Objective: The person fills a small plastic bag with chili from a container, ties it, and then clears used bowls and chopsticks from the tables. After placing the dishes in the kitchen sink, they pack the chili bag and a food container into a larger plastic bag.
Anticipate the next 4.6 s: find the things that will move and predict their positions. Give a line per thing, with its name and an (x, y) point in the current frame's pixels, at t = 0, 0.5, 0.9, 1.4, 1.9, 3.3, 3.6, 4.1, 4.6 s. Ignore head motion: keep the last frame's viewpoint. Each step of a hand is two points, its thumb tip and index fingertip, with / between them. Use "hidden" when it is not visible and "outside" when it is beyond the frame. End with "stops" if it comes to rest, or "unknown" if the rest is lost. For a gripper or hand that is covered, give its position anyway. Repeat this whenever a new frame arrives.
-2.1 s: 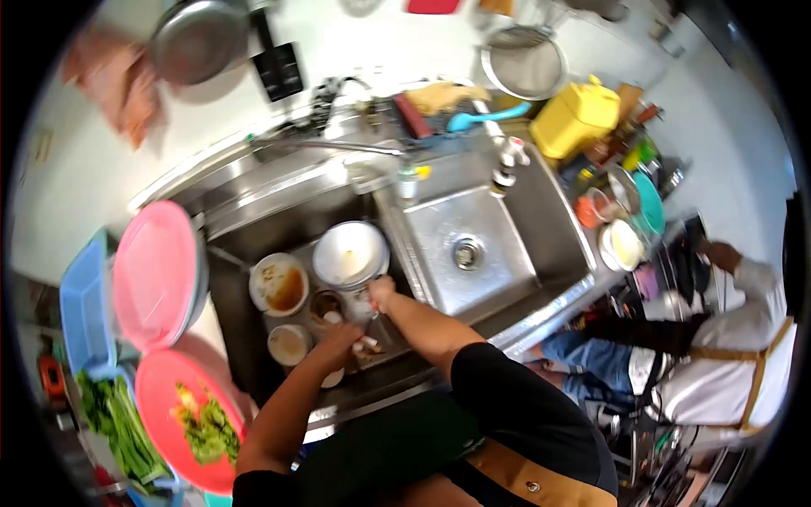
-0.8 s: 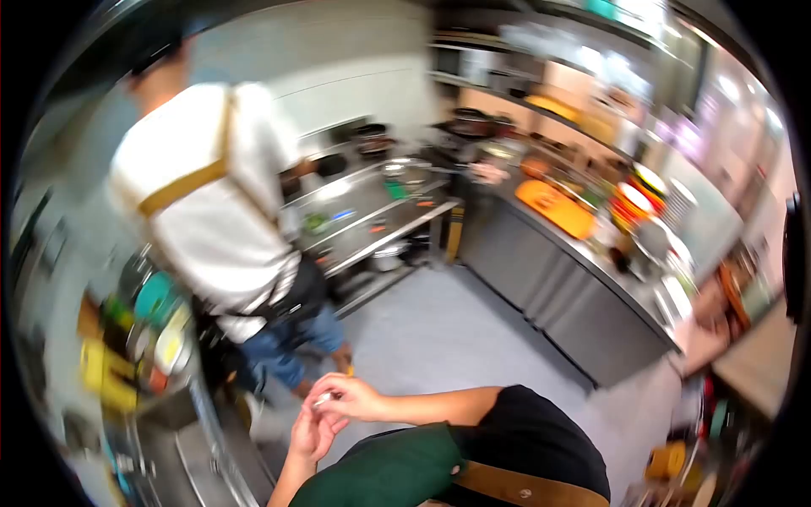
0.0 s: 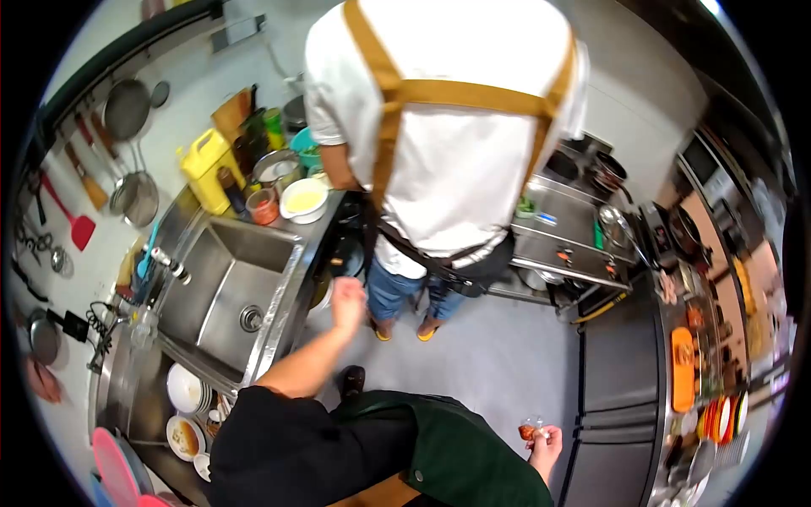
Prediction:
small clear plastic bag of chili: (530, 430) (420, 331) (401, 303) hidden hidden (428, 357) (500, 389) outside outside
round clear tub of chopped red chili: (262, 207) (263, 207) (237, 224) (249, 184) (273, 175) (265, 211) (265, 211) hidden hidden
left hand: (359, 285)/(359, 286) (265, 214)/(257, 212) (230, 238)/(221, 230) (212, 208)/(217, 187) (238, 190)/(226, 176) (266, 220)/(253, 210) (343, 280)/(344, 266) (545, 504)/(546, 499) outside
right hand: (538, 429)/(542, 428) (426, 329)/(425, 328) (405, 301)/(405, 299) (397, 281)/(395, 278) (416, 290)/(416, 287) (429, 359)/(433, 358) (498, 399)/(505, 396) outside outside

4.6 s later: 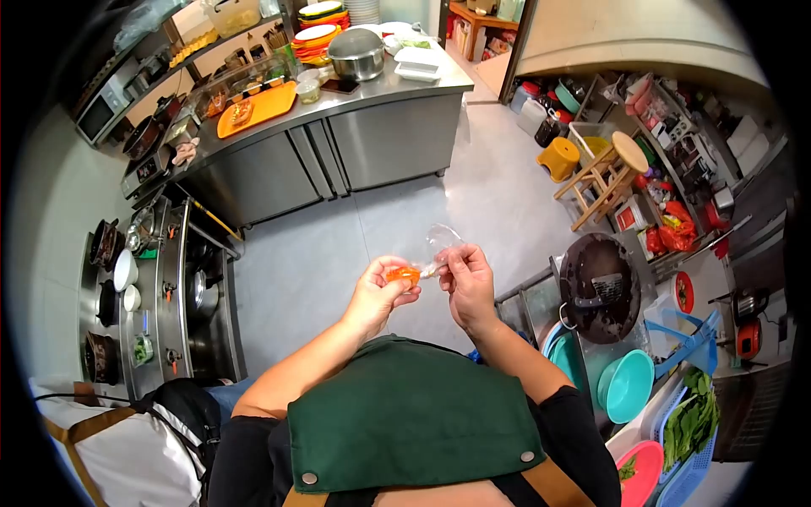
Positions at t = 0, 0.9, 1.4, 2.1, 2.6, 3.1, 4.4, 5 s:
small clear plastic bag of chili: (416, 271) (351, 316) (368, 302) (331, 313) (353, 326) (324, 376) (306, 399) (227, 226)
left hand: (407, 282)/(403, 265) (365, 319)/(371, 312) (330, 278)/(335, 292) (327, 297)/(320, 281) (317, 314)/(325, 312) (297, 404)/(284, 361) (261, 435)/(253, 370) (193, 234)/(208, 211)
right hand: (453, 255)/(452, 258) (373, 288)/(377, 285) (420, 257)/(418, 253) (360, 315)/(360, 319) (396, 293)/(394, 300) (384, 341)/(376, 365) (465, 372)/(407, 400) (290, 166)/(284, 208)

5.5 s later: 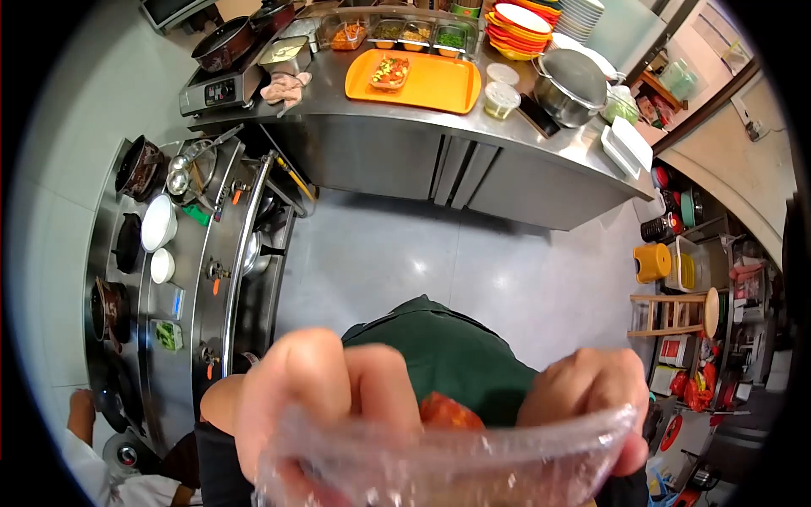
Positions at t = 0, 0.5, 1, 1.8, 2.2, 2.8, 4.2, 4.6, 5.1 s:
small clear plastic bag of chili: (446, 454) (434, 94) (438, 77) (450, 61) (444, 62) (441, 59) (438, 65) (443, 61) (437, 53)
clear jug of yellow liquid with dark lid: hidden outside outside (428, 2) outside (477, 21) (469, 34) outside outside
left hand: (315, 503)/(333, 412) (404, 81)/(413, 81) (420, 78)/(414, 76) (440, 59)/(432, 56) (427, 62)/(422, 59) (428, 59)/(431, 62) (428, 71)/(423, 66) (429, 73)/(431, 64) (423, 56)/(423, 49)
right hand: (638, 450)/(573, 464) (460, 73)/(445, 82) (449, 68)/(450, 69) (426, 2)/(426, 9) outside (481, 17)/(488, 21) (472, 30)/(485, 36) outside outside

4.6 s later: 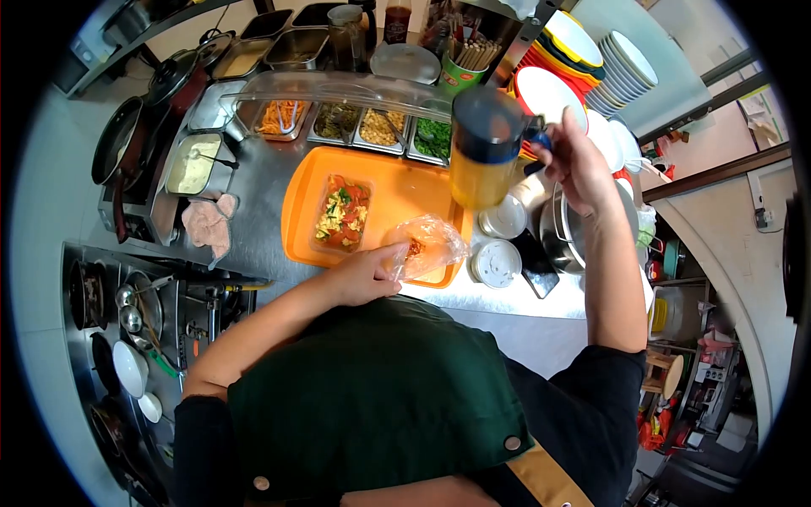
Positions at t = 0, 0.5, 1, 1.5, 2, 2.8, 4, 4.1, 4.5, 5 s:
small clear plastic bag of chili: (422, 247) (412, 233) (410, 227) (407, 246) (468, 372) (396, 199) (389, 212) (394, 215) (385, 232) (377, 250)
clear jug of yellow liquid with dark lid: (485, 150) (398, 44) (411, 51) stops
left hand: (399, 288)/(403, 245) (390, 250)/(390, 211) (381, 254)/(389, 222) (390, 251)/(386, 235) (320, 372)/(325, 347) (401, 234)/(375, 146) (382, 223)/(379, 234) (370, 228)/(364, 238) (369, 246)/(361, 263) (374, 261)/(368, 269)
right hand: (552, 116)/(537, 139) (419, 40)/(423, 43) (428, 52)/(431, 50) (428, 254)/(434, 242) (584, 414)/(561, 387) (396, 243)/(390, 224) (413, 219)/(405, 198) (434, 219)/(434, 206) (374, 265)/(340, 236) (406, 267)/(388, 224)

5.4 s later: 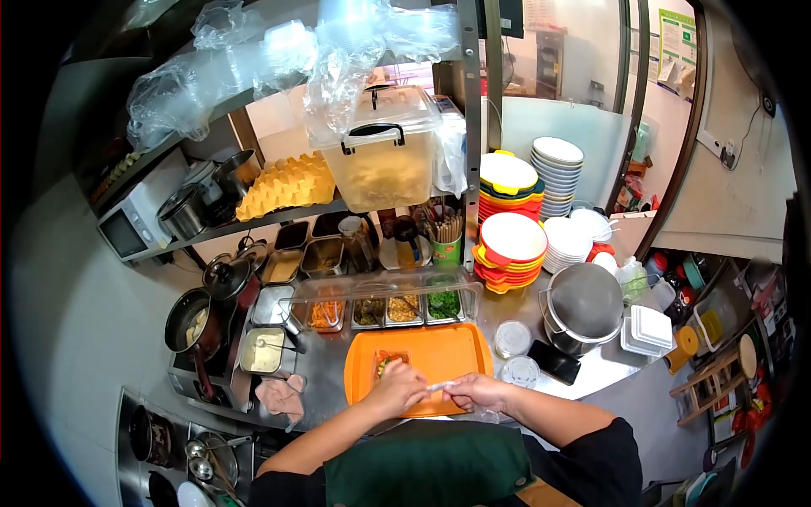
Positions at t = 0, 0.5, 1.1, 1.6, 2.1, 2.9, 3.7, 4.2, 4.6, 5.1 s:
small clear plastic bag of chili: (444, 388) (459, 367) (411, 363) (402, 327) (395, 337) (397, 344) (437, 356) (455, 348) (457, 354) (443, 342)
left hand: (425, 390)/(423, 389) (445, 366)/(449, 363) (413, 361)/(420, 357) (402, 354)/(402, 347) (399, 356)/(393, 349) (398, 354)/(391, 347) (434, 349)/(438, 349) (445, 343)/(447, 337) (454, 350)/(455, 349) (440, 362)/(426, 345)
right hand: (446, 386)/(442, 397) (457, 353)/(456, 355) (423, 371)/(423, 361) (415, 354)/(417, 348) (416, 355)/(417, 350) (409, 360)/(411, 356) (436, 341)/(436, 341) (452, 337)/(452, 335) stops

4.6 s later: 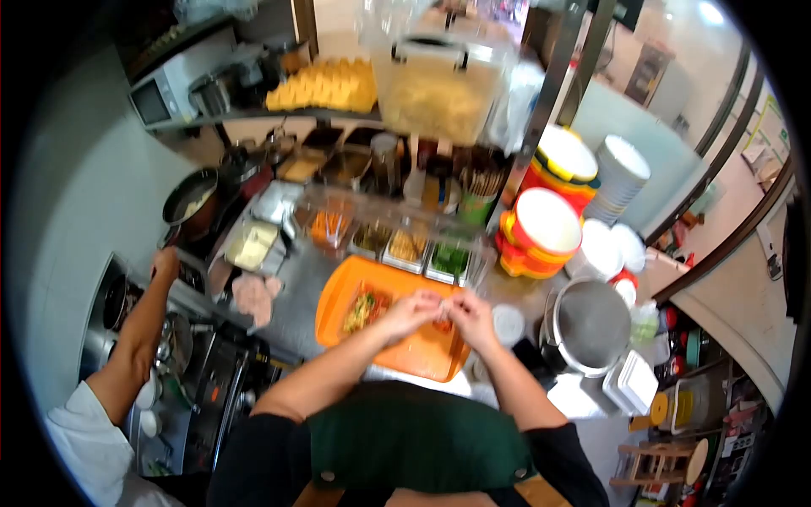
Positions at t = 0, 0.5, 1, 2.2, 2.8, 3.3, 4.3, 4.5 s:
small clear plastic bag of chili: (444, 317) (435, 298) (438, 308) stops
left hand: (439, 315)/(441, 314) (420, 321)/(413, 297) (279, 121)/(276, 101) outside outside outside outside outside
right hand: (447, 307)/(448, 308) (448, 300)/(448, 302) (441, 310)/(444, 297) (373, 377)/(377, 375) (372, 377)/(378, 370) (373, 374)/(379, 364) (365, 371)/(374, 373) (363, 370)/(372, 372)

